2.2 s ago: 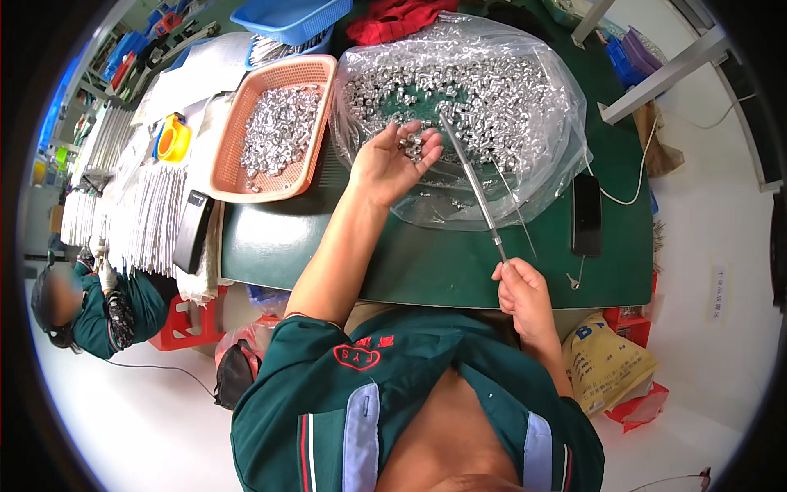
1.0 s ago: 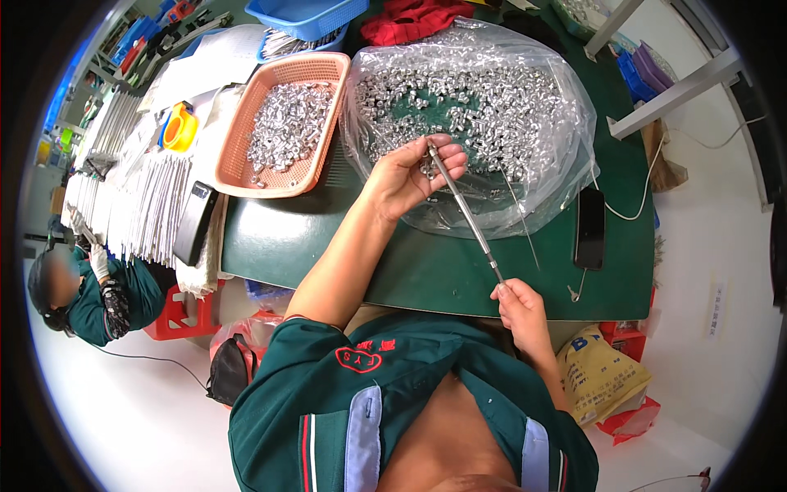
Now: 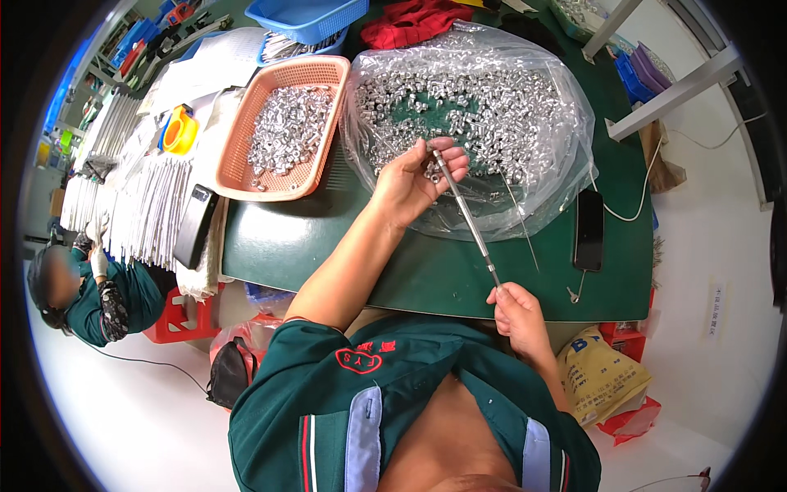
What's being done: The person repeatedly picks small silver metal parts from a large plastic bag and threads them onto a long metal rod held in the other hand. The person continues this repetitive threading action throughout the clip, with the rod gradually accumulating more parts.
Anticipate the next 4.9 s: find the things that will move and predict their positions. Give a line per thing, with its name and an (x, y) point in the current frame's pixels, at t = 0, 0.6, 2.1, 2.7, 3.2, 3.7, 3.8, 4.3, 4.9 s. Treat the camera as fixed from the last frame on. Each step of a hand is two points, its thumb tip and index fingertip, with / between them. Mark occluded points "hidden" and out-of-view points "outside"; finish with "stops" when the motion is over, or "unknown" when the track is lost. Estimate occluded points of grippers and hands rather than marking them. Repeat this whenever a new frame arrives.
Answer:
long metal rod: (469, 216) (465, 218) (463, 224) (469, 225) (460, 228) (459, 230) (457, 229) (460, 231) (465, 218)
handful of small silver metal parts: (433, 167) (427, 170) (418, 165) (415, 160) (416, 164) (410, 172) (409, 172) (410, 173) (427, 178)
left hand: (417, 138)/(449, 143) (421, 145)/(443, 147) (419, 139)/(435, 130) (397, 127)/(430, 128) (417, 149)/(424, 123) (420, 150)/(419, 125) (419, 150)/(418, 128) (423, 151)/(422, 129) (422, 143)/(444, 154)

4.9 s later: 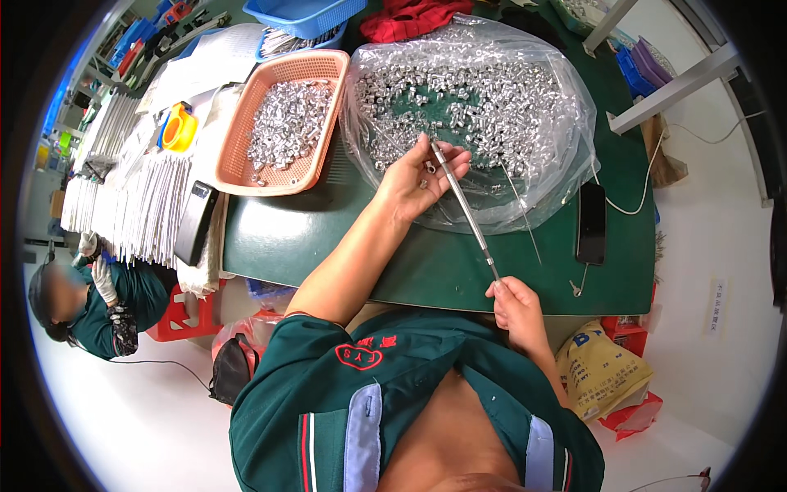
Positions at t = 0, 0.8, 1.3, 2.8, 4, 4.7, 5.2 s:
long metal rod: (467, 212) (464, 221) (464, 222) (464, 220) (469, 242) (437, 143) (339, 159)
left hand: (423, 136)/(446, 147) (423, 135)/(435, 122) (428, 140)/(438, 126) (426, 136)/(455, 136) (447, 152)/(478, 171) (397, 133)/(445, 154) (340, 148)/(380, 156)
right hand: (499, 285)/(491, 297) (499, 293)/(493, 304) (495, 294)/(488, 304) (495, 291)/(490, 302) (524, 297)/(521, 302) (477, 231)/(466, 245) (393, 237)/(387, 248)

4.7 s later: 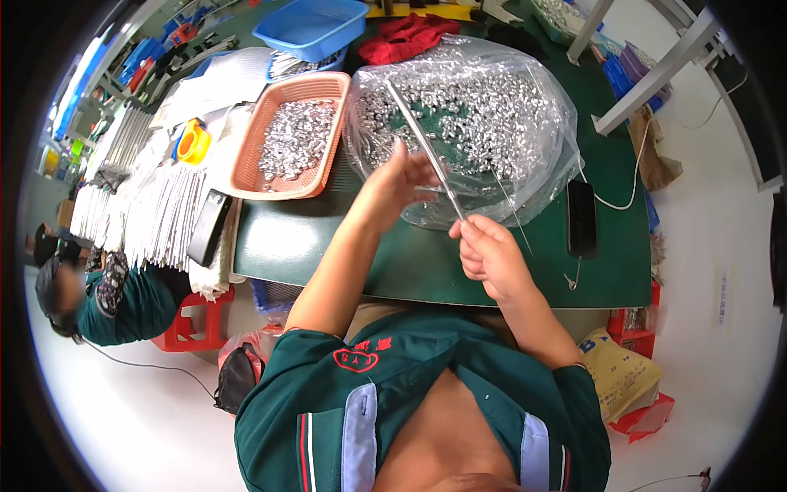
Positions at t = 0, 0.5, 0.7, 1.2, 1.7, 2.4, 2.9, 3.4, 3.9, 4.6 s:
long metal rod: (427, 148) (342, 164) (363, 199) (484, 198) (493, 199) (489, 202) (497, 197) (495, 193) (496, 187) (443, 250)
handful of small silver metal parts: hidden hidden hidden hidden hidden (474, 118) (427, 103) (426, 123) (401, 183) (381, 216)
left hand: (392, 142)/(436, 160) (343, 156)/(378, 163) (299, 134)/(334, 132) (413, 132)/(418, 137) (491, 137)/(479, 107) (485, 120)/(472, 113) (422, 81)/(437, 87) (424, 105)/(434, 114) (401, 162)/(413, 164) (382, 190)/(391, 198)
right hand: (467, 224)/(458, 237) (390, 229)/(385, 241) (419, 270)/(414, 280) (501, 274)/(495, 281) (506, 281)/(500, 285) (505, 282)/(500, 286) (508, 277)/(502, 281) (507, 272)/(501, 277) (507, 270)/(502, 275) (493, 313)/(486, 318)

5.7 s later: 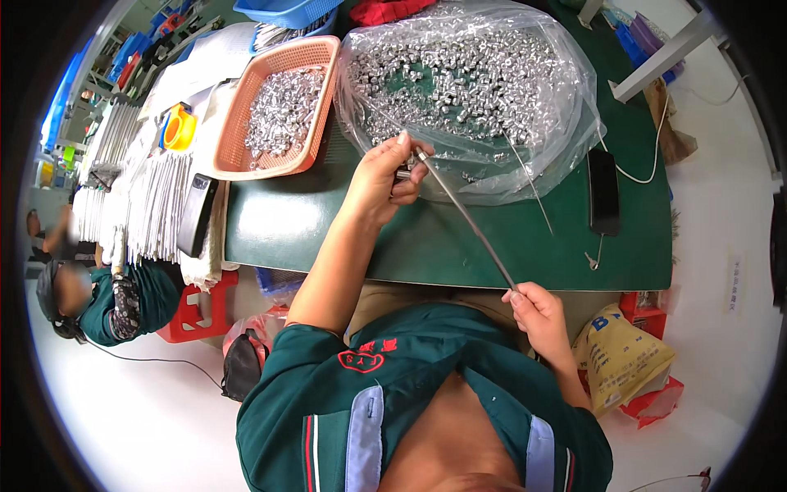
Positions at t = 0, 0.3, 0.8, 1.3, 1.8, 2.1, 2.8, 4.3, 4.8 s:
left hand: (401, 134)/(428, 149) (389, 129)/(426, 148) (398, 136)/(418, 146) (404, 139)/(420, 151) (401, 142)/(425, 157) (395, 134)/(432, 151) (404, 140)/(441, 158) (402, 142)/(418, 153) (408, 137)/(441, 164)

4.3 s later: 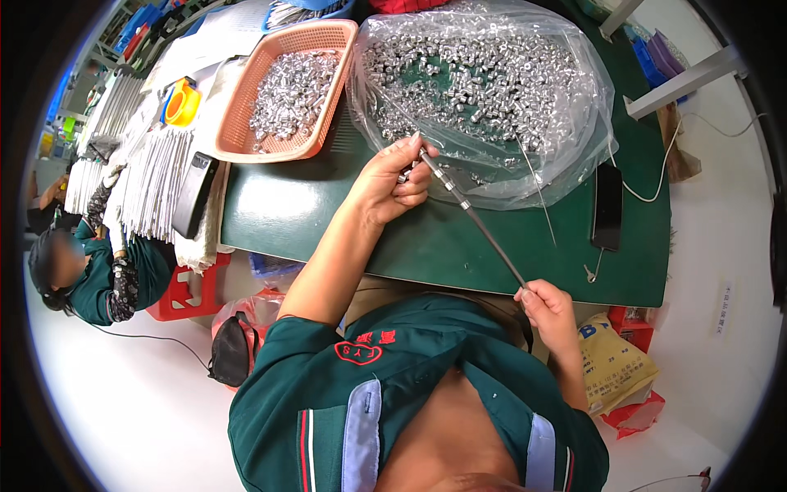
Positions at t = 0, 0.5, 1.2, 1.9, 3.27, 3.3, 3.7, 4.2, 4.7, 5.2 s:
long metal rod: (475, 216) (475, 213) (471, 218) (475, 211) (495, 190) (496, 189) (481, 205) (475, 212) stops
handful of small silver metal parts: (406, 173) (417, 179) (401, 169) (417, 179) (394, 137) (395, 133) (410, 151) (406, 151) (408, 160) (410, 160)
left hand: (413, 138)/(429, 151) (420, 134)/(451, 164) (406, 134)/(422, 146) (410, 129)/(455, 161) (380, 113)/(406, 119) (374, 109)/(400, 111) (408, 125)/(428, 125) (408, 128)/(420, 128) (418, 134)/(432, 136) (417, 136)/(433, 137)

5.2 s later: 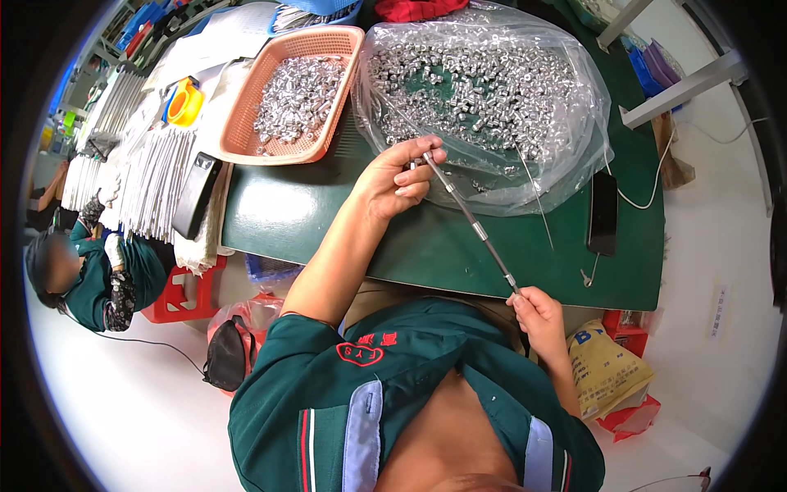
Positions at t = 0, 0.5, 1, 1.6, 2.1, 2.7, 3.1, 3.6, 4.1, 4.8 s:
long metal rod: (473, 221) (469, 219) (484, 212) (475, 219) (475, 217) (489, 209) (472, 218) stops
handful of small silver metal parts: (413, 166) (419, 167) (417, 171) (419, 168) (431, 175) (414, 154) (417, 167) (419, 172) stops
left hand: (421, 143)/(436, 144) (420, 142)/(432, 145) (424, 148)/(441, 145) (424, 140)/(442, 137) (429, 141)/(457, 154) (415, 128)/(436, 123) (423, 135)/(441, 132) (428, 144)/(443, 141) (417, 134)/(452, 138) (428, 139)/(450, 140)
right hand: (516, 299)/(511, 304) (506, 297)/(499, 306) (517, 292)/(509, 301) (513, 298)/(507, 306) (504, 289)/(496, 298) (521, 295)/(513, 302) (511, 298)/(504, 305) (519, 294)/(518, 297) (513, 294)/(507, 299) (515, 295)/(510, 300)

